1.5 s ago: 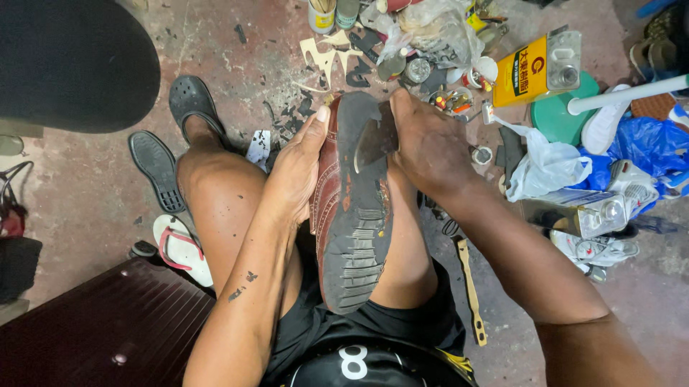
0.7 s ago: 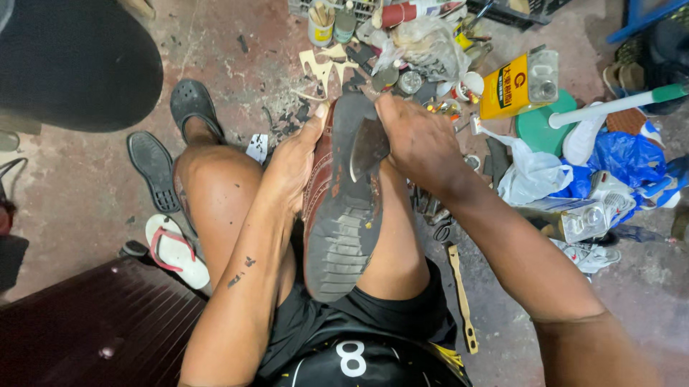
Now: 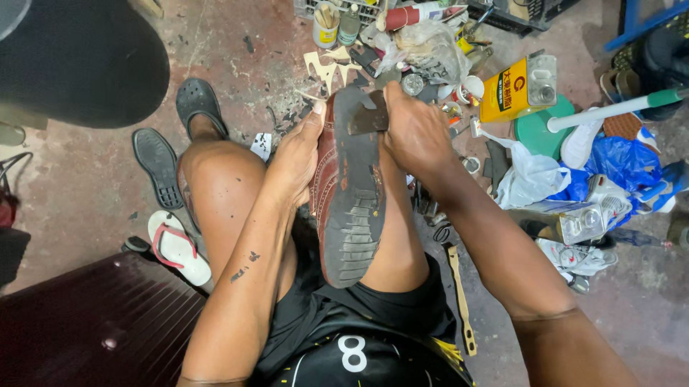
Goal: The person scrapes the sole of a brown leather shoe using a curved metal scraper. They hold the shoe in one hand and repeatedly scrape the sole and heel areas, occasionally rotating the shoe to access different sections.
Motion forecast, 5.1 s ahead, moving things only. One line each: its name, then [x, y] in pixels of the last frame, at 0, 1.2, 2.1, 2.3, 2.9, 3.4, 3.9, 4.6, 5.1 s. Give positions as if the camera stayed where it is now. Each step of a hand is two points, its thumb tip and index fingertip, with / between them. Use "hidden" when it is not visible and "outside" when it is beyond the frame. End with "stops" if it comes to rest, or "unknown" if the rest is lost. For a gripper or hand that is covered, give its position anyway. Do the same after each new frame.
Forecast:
brown leather shoe: [350, 187] [352, 192] [353, 196] [354, 194] [342, 201] [301, 177] [282, 148] [300, 175] [341, 160]
curved metal scraper: [369, 116] [371, 144] [382, 129] [378, 141] [462, 91] [393, 89] [369, 95] [356, 117] [409, 104]
left hand: [318, 104]/[347, 100] [325, 112]/[345, 101] [333, 115]/[350, 105] [337, 116]/[356, 107] [317, 118]/[354, 115] [256, 144]/[294, 111] [273, 158]/[277, 140] [219, 99]/[268, 90] [192, 141]/[230, 159]
right hand: [393, 120]/[394, 102] [399, 127]/[396, 109] [410, 128]/[409, 105] [407, 133]/[402, 106] [416, 105]/[401, 112] [344, 122]/[329, 105] [323, 125]/[305, 109] [317, 148]/[304, 126] [373, 134]/[347, 132]

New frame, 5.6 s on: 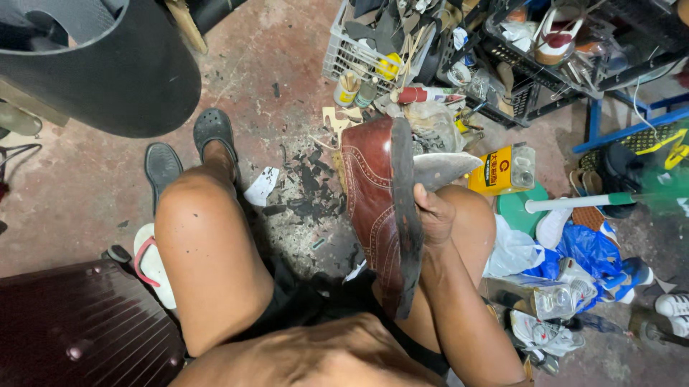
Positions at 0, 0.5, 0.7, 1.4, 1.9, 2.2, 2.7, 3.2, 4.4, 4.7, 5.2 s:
brown leather shoe: [384, 210] [343, 209] [313, 156] [306, 205] [327, 270] [326, 273] [309, 236] [348, 280] [342, 289] [349, 293] [351, 298]
curved metal scraper: [441, 169] [417, 193] [425, 176] [403, 170] [415, 209] [384, 234] [360, 191] [362, 222] [349, 203] [357, 208] [354, 233]
left hand: [407, 375]/[404, 352] [306, 155]/[338, 157] [292, 167]/[313, 144] [244, 142]/[272, 139] [278, 201]/[305, 198] [295, 227]/[311, 228] [277, 209]/[292, 211] [306, 209]/[325, 214] [298, 227]/[323, 228] [309, 229]/[334, 229] [314, 231]/[333, 235]
right hand: [421, 185]/[383, 173] [373, 212]/[366, 175] [394, 165]/[376, 140] [376, 174]/[367, 167] [415, 198]/[403, 188] [385, 218]/[383, 193] [341, 185]/[340, 164] [368, 219]/[370, 190] [352, 202]/[357, 173] [358, 210]/[367, 180] [360, 235]/[360, 203]

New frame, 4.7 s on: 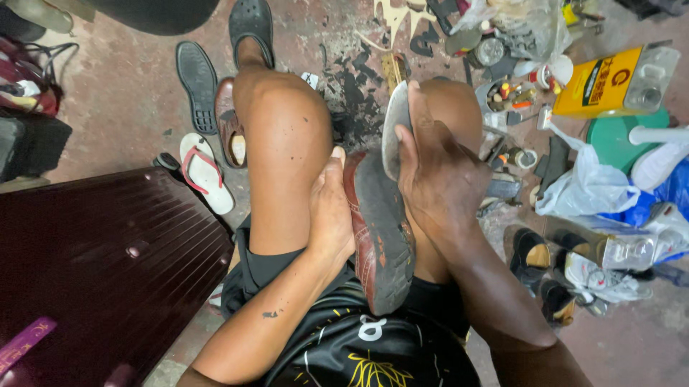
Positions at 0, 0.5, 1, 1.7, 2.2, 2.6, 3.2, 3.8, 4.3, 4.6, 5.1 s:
curved metal scraper: [396, 129] [390, 162] [396, 133] [388, 164] [390, 162] [387, 162] [394, 183] [371, 148] [379, 171] [385, 209] [445, 148]
left hand: [335, 152]/[367, 153] [343, 154]/[366, 160] [344, 154]/[375, 155] [349, 157]/[379, 162] [351, 155]/[382, 159] [357, 156]/[383, 158] [357, 158]/[386, 167] [357, 154]/[385, 154] [359, 160]/[384, 159] [357, 156]/[384, 164] [354, 159]/[376, 164]
right hand: [399, 131]/[416, 88] [398, 165]/[401, 121] [406, 132]/[410, 95] [403, 167]/[382, 130] [398, 157]/[385, 125] [398, 159]/[381, 126] [409, 181]/[381, 156] [389, 149]/[372, 118] [397, 168]/[370, 145] [409, 208]/[376, 193] [457, 140]/[461, 115]

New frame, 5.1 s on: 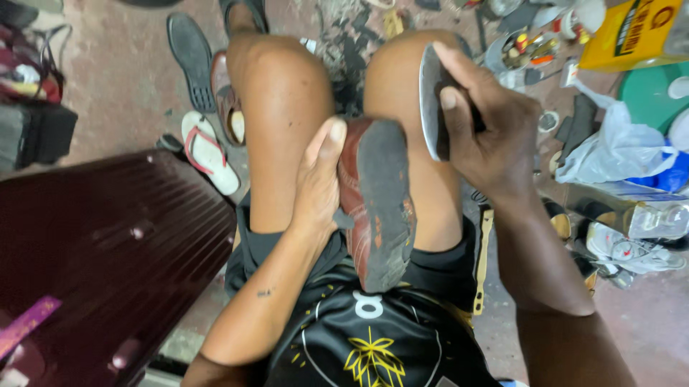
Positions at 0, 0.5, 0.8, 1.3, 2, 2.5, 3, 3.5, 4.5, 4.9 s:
brown leather shoe: [377, 204] [365, 200] [366, 225] [368, 226] [364, 229] [367, 225] [366, 229] stops
curved metal scraper: [434, 102] [467, 98] [457, 110] [381, 97] [377, 137] [375, 122] [366, 139] [380, 161] [367, 144] [380, 166]
left hand: [336, 123]/[363, 128] [342, 153]/[349, 154] [343, 122]/[370, 124] [352, 124]/[381, 131] [351, 132]/[376, 135] [354, 129]/[381, 126] [353, 135]/[379, 141] [354, 129]/[378, 136] [353, 134]/[380, 142] [356, 133]/[383, 147]
right hand: [447, 91]/[451, 62] [483, 81]/[455, 60] [470, 92]/[459, 62] [397, 91]/[392, 51] [387, 137]/[381, 104] [387, 120]/[375, 85] [383, 141]/[358, 102] [396, 153]/[373, 123] [386, 142]/[365, 109] [396, 165]/[369, 136]

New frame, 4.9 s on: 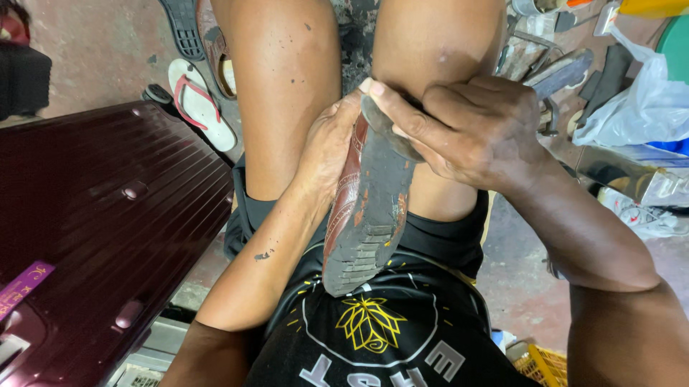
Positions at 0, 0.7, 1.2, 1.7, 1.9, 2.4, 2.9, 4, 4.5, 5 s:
brown leather shoe: [368, 200] [371, 197] [370, 199] [370, 197] [372, 200] [371, 200] [376, 189] outside outside outside
curved metal scraper: [386, 128] [389, 118] [375, 118] [390, 148] [384, 123] [376, 123] [405, 164] hidden outside outside
left hand: [359, 86]/[389, 102] [361, 85]/[392, 87] [360, 91]/[386, 106] [367, 90]/[396, 105] [361, 86]/[394, 94] [362, 89]/[388, 109] [367, 75]/[403, 98] outside unknown
right hand: [404, 126]/[374, 91] [398, 111]/[376, 74] [402, 119]/[373, 80] [408, 127]/[369, 115] [400, 107]/[378, 82] [401, 122]/[375, 86] [428, 151]/[421, 118] unknown

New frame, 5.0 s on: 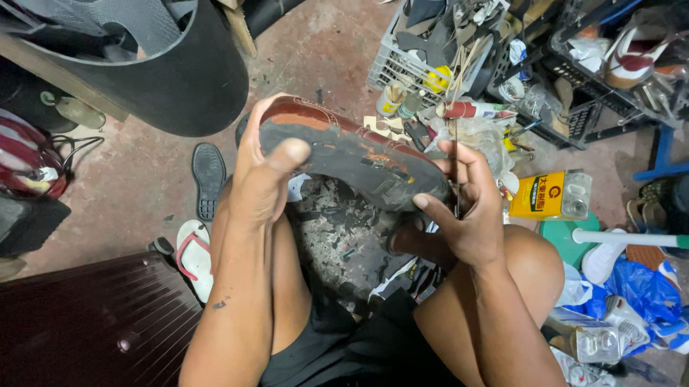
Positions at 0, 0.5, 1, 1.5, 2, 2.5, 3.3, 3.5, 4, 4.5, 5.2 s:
brown leather shoe: [350, 153] [372, 147] [386, 156] [388, 154] [377, 135] [372, 139] [354, 169] [350, 173] [348, 172] [346, 175] [318, 167]
curved metal scraper: [454, 161] [497, 166] [536, 163] [504, 170] [469, 167] [460, 162] [438, 182] [433, 183] [429, 187] [430, 210] [449, 192]
left hand: [294, 143]/[292, 96] [327, 170]/[300, 94] [330, 181]/[310, 112] [303, 129]/[333, 122] [325, 138]/[327, 125] [352, 150]/[358, 132] [383, 223]/[381, 185] [387, 240]/[386, 189] [395, 215]/[374, 196] [402, 216]/[402, 195] [391, 218]/[362, 186]
right hand: [416, 200]/[442, 145] [460, 186]/[479, 140] [507, 178]/[514, 136] [493, 176]/[478, 147] [470, 167]/[450, 159] [467, 166]/[444, 180] [447, 184]/[422, 191] [442, 182]/[419, 192] [439, 180]/[414, 189] [434, 181]/[409, 190] [466, 170]/[446, 162]

